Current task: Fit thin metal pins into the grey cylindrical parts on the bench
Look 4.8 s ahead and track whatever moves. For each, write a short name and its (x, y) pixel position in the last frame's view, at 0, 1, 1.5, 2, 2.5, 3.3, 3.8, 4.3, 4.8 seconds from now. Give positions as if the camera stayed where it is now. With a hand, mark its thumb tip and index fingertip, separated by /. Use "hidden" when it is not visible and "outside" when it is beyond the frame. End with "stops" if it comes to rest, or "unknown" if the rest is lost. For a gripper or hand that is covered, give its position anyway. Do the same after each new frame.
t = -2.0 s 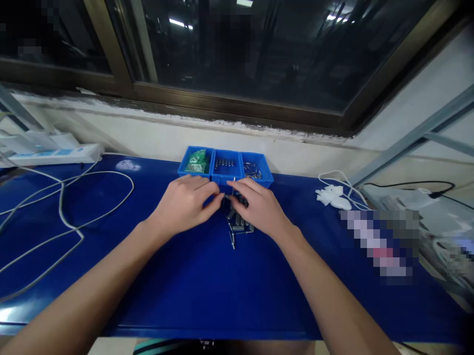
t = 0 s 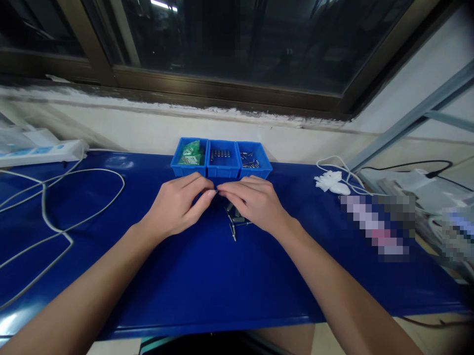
thin metal pin: (216, 189) (223, 188) (256, 160) (255, 167) (254, 167) (254, 164) (253, 165) (251, 166) hidden
left hand: (212, 192)/(212, 193) (217, 193)/(215, 192) (224, 203)/(227, 199) (226, 209)/(228, 205) (226, 212)/(230, 207) (225, 210)/(228, 205) (225, 211)/(227, 206) (225, 212)/(227, 205) (218, 205)/(219, 194)
right hand: (224, 192)/(217, 191) (230, 186)/(227, 185) (260, 156)/(258, 161) (259, 165)/(258, 171) (258, 166)/(257, 172) (256, 163)/(254, 169) (256, 166)/(254, 170) (255, 167)/(252, 170) (223, 210)/(221, 198)

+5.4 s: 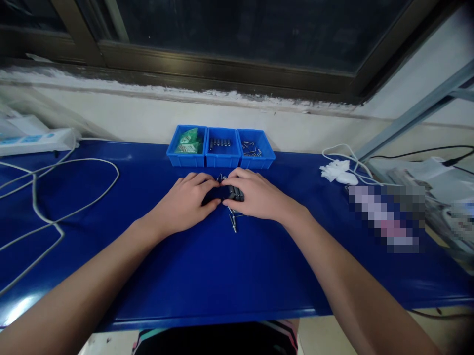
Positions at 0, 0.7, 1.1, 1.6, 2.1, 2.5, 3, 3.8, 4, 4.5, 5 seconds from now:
grey cylindrical part: hidden hidden hidden hidden (223, 178) (217, 175) (220, 142) (216, 142) (214, 141) hidden hidden
left hand: (219, 199)/(220, 187) (219, 198)/(220, 191) (218, 197)/(220, 192) (213, 195)/(219, 193) (223, 194)/(223, 179) (216, 187)/(220, 176) (216, 184)/(214, 181) (215, 186)/(216, 184) (215, 187)/(217, 185) (205, 186)/(207, 181) (202, 183)/(201, 179)
right hand: (225, 201)/(220, 189) (226, 197)/(219, 192) (222, 193)/(221, 189) (224, 192)/(219, 191) (222, 180)/(218, 173) (213, 180)/(214, 174) (229, 149)/(225, 144) (221, 150)/(220, 148) (217, 145)/(221, 144) (223, 172)/(213, 177) (223, 179)/(216, 186)

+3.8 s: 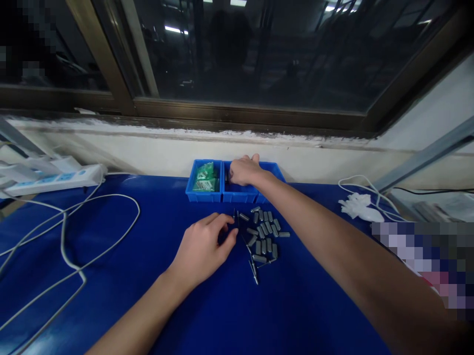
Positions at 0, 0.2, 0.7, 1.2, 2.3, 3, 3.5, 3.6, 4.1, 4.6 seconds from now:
short silver metal pin: (236, 215) (236, 215) hidden hidden hidden (246, 215) (296, 194) (297, 197) (271, 198) hidden
thin metal pin: hidden hidden hidden hidden (225, 222) (226, 220) (224, 224) (224, 220) (233, 220) (241, 233)
left hand: (234, 229)/(234, 225) (233, 230)/(235, 226) (222, 226)/(224, 220) (219, 223)/(219, 218) (217, 225)/(222, 223) (216, 227)/(223, 222) (221, 223)/(225, 213) (223, 224)/(225, 214) (227, 220)/(228, 222) (243, 231)/(245, 231)
right hand: (235, 182)/(234, 180) (232, 179)/(235, 177) (240, 213)/(230, 217) (240, 217)/(233, 224) (239, 224)/(232, 226) (250, 211)/(244, 202) (300, 192)/(301, 203) (298, 191)/(306, 205) (271, 202)/(266, 201) (248, 224)/(251, 238)

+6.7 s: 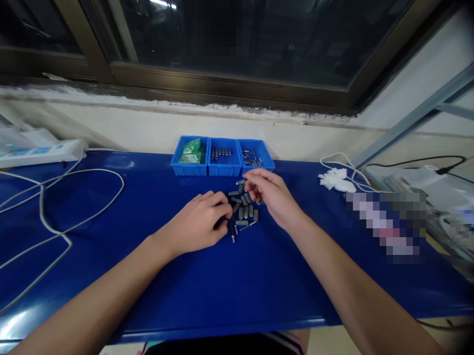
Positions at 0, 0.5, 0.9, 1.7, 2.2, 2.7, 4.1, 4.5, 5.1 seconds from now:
thin metal pin: hidden hidden (221, 193) (230, 188) (226, 188) (228, 188) (228, 188) (261, 166) (259, 165)
left hand: (225, 221)/(228, 221) (217, 208)/(222, 211) (213, 191)/(212, 189) (216, 191)/(223, 194) (217, 195)/(216, 194) (216, 196)/(218, 197) (217, 195)/(219, 193) (221, 198)/(224, 199) (226, 204)/(229, 205)
right hand: (244, 175)/(244, 179) (238, 179)/(238, 185) (227, 195)/(224, 195) (234, 185)/(233, 184) (233, 185)/(232, 184) (235, 184)/(233, 182) (237, 180)/(238, 187) (266, 161)/(268, 172) (262, 161)/(263, 173)

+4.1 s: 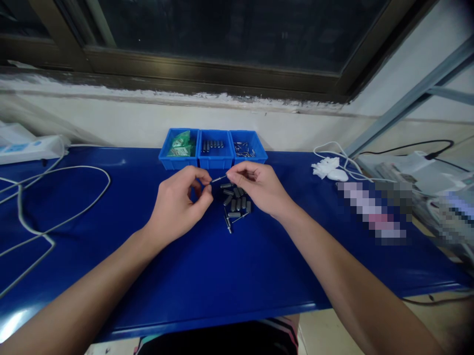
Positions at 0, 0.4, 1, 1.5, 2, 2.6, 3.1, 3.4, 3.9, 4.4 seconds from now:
thin metal pin: (218, 179) (253, 156) (251, 155) (251, 154) hidden hidden hidden hidden hidden hidden
left hand: (207, 187)/(209, 185) (211, 190)/(215, 191) (217, 195)/(220, 196) (217, 196)/(222, 197) (217, 199)/(222, 197) (218, 212)/(224, 208) (217, 209)/(220, 206) (216, 208)/(219, 205) (210, 206)/(213, 205) (214, 211)/(215, 210)
right hand: (228, 171)/(230, 178) (258, 152)/(260, 163) (255, 151)/(256, 163) (255, 150)/(255, 162) (238, 193)/(240, 191) (233, 215)/(244, 217) (234, 216)/(233, 216) (238, 216)/(235, 218) (236, 207)/(229, 211) (248, 216)/(245, 215)

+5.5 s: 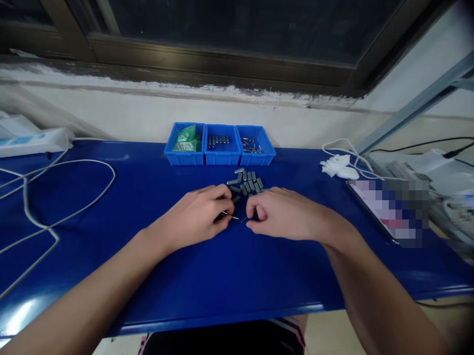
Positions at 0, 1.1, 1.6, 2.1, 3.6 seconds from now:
thick silver metal pin: (231, 216) (235, 207) (236, 198) (235, 190) (231, 181)
left hand: (228, 215)/(230, 217) (222, 207)/(224, 208) (225, 201)/(227, 203) (222, 196)/(224, 198) (227, 188)/(225, 196)
right hand: (252, 225)/(252, 224) (247, 209)/(250, 212) (243, 195)/(249, 199) (244, 190)/(246, 192) (242, 178)/(234, 173)

